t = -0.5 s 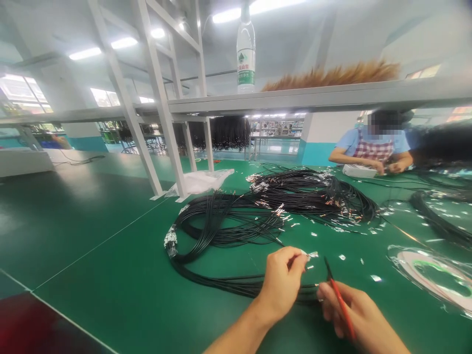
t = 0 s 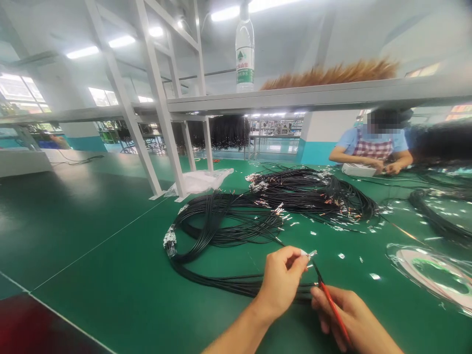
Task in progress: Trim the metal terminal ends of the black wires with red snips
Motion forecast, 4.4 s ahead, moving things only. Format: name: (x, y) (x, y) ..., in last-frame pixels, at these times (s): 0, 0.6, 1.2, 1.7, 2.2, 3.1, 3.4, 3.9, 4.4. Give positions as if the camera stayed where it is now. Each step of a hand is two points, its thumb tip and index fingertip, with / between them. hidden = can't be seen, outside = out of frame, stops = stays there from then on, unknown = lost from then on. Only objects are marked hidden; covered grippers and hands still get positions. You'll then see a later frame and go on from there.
red-handled snips: (330, 300) (328, 301) (327, 299) (329, 300) (323, 294) (338, 288) (353, 281) (350, 282) (363, 286)
black wire with metal tip: (304, 258) (304, 258) (305, 257) (305, 256) (306, 256) (306, 255) (320, 272) (322, 278) (319, 272)
left hand: (308, 257)/(312, 266) (309, 262)/(314, 268) (310, 260)/(314, 264) (312, 259)/(313, 260) (312, 259)/(314, 261) (311, 256)/(312, 262) (329, 276)/(324, 277) (326, 278)/(322, 292) (318, 271)/(317, 284)
right hand: (309, 285)/(313, 312) (308, 287)/(323, 316) (308, 287)/(323, 313) (308, 282)/(323, 309) (310, 282)/(321, 306) (319, 274)/(326, 296) (329, 269)/(323, 276) (328, 273)/(324, 277) (334, 275)/(329, 284)

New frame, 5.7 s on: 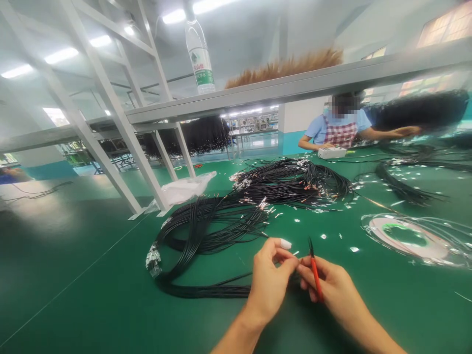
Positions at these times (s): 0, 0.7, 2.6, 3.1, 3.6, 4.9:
red-handled snips: (315, 269) (313, 268) hidden hidden (343, 263) (335, 263)
black wire with metal tip: (296, 259) (283, 253) hidden hidden hidden hidden
black wire with metal tip: hidden hidden (247, 276) (240, 282) (267, 250) (302, 261)
left hand: (295, 260)/(291, 249) (284, 251)/(274, 239) (212, 199)/(209, 191) (227, 287)/(230, 285) (258, 253)/(263, 251) (297, 263)/(304, 267)
right hand: (294, 263)/(298, 273) (311, 269)/(322, 275) unknown

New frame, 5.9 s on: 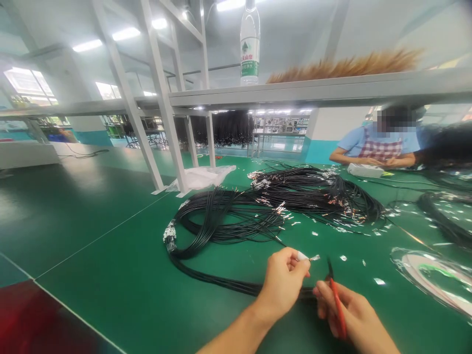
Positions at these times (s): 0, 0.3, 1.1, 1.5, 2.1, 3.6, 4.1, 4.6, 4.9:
red-handled snips: (336, 296) (329, 301) (331, 305) (330, 303) (351, 286) (352, 285) (357, 286) stops
black wire with metal tip: (307, 260) (308, 260) (309, 267) (308, 269) (318, 278) (316, 273) (318, 276) (321, 277) (324, 280)
left hand: (308, 261)/(309, 265) (310, 263)/(310, 264) (315, 271)/(310, 276) (313, 272)/(306, 278) (318, 281)/(318, 281) (313, 277)/(311, 256) (308, 277)/(318, 256) (319, 282)/(330, 269) (318, 280)/(331, 272)
right hand: (315, 279)/(318, 304) (309, 286)/(312, 311) (309, 293)/(323, 318) (308, 292)/(324, 312) (323, 275)/(322, 278) (330, 274)/(328, 280) (330, 273)/(324, 276) (327, 280)/(322, 283) (328, 279)/(322, 283)

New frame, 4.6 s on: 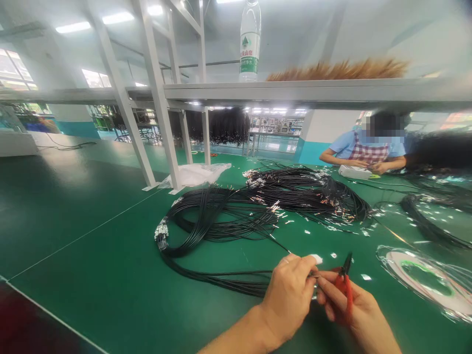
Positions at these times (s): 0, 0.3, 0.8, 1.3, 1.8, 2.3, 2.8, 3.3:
red-handled snips: (345, 284) (346, 284) (345, 284) (347, 286) (331, 293) (340, 295) (337, 296) (342, 297)
left hand: (311, 279)/(322, 266) (311, 277)/(323, 269) (306, 274)/(317, 262) (312, 276)/(323, 274) (307, 267)/(304, 251) (308, 271)/(305, 253) (305, 271)/(310, 260) (303, 277)/(311, 262)
right hand: (319, 277)/(314, 279) (321, 276)/(314, 280) (320, 275)/(315, 280) (323, 275)/(315, 281) (322, 294)/(333, 307) (367, 317)/(355, 324) (365, 314)/(346, 323) (367, 313)/(355, 321)

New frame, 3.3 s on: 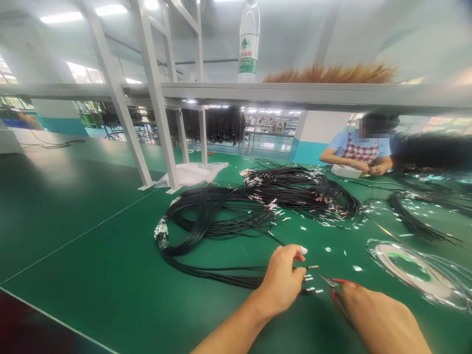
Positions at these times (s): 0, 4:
left hand: (301, 270)/(308, 256) (179, 274)/(192, 269)

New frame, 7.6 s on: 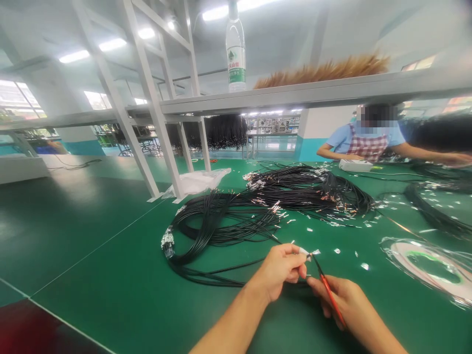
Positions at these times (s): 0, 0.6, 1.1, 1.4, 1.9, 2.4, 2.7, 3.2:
red-handled snips: (327, 290) (325, 289) (348, 274) (345, 273) (352, 277) (348, 277) (347, 274) (352, 272)
black wire with metal tip: (305, 256) (306, 254) (315, 267) (315, 267) (317, 274) (318, 266) (318, 266) (311, 262)
left hand: (311, 257)/(305, 260) (310, 260)/(301, 264) (322, 271)/(316, 271) (322, 270)/(317, 270) (324, 277)/(316, 280) (314, 267)/(325, 271) (315, 266)/(322, 273) (313, 265)/(309, 259)
right hand: (305, 281)/(319, 301) (304, 278)/(317, 298) (322, 264)/(319, 265) (321, 264)/(317, 265) (323, 267)/(320, 270) (328, 261)/(324, 275) (322, 266)/(323, 277) (328, 260)/(326, 262)

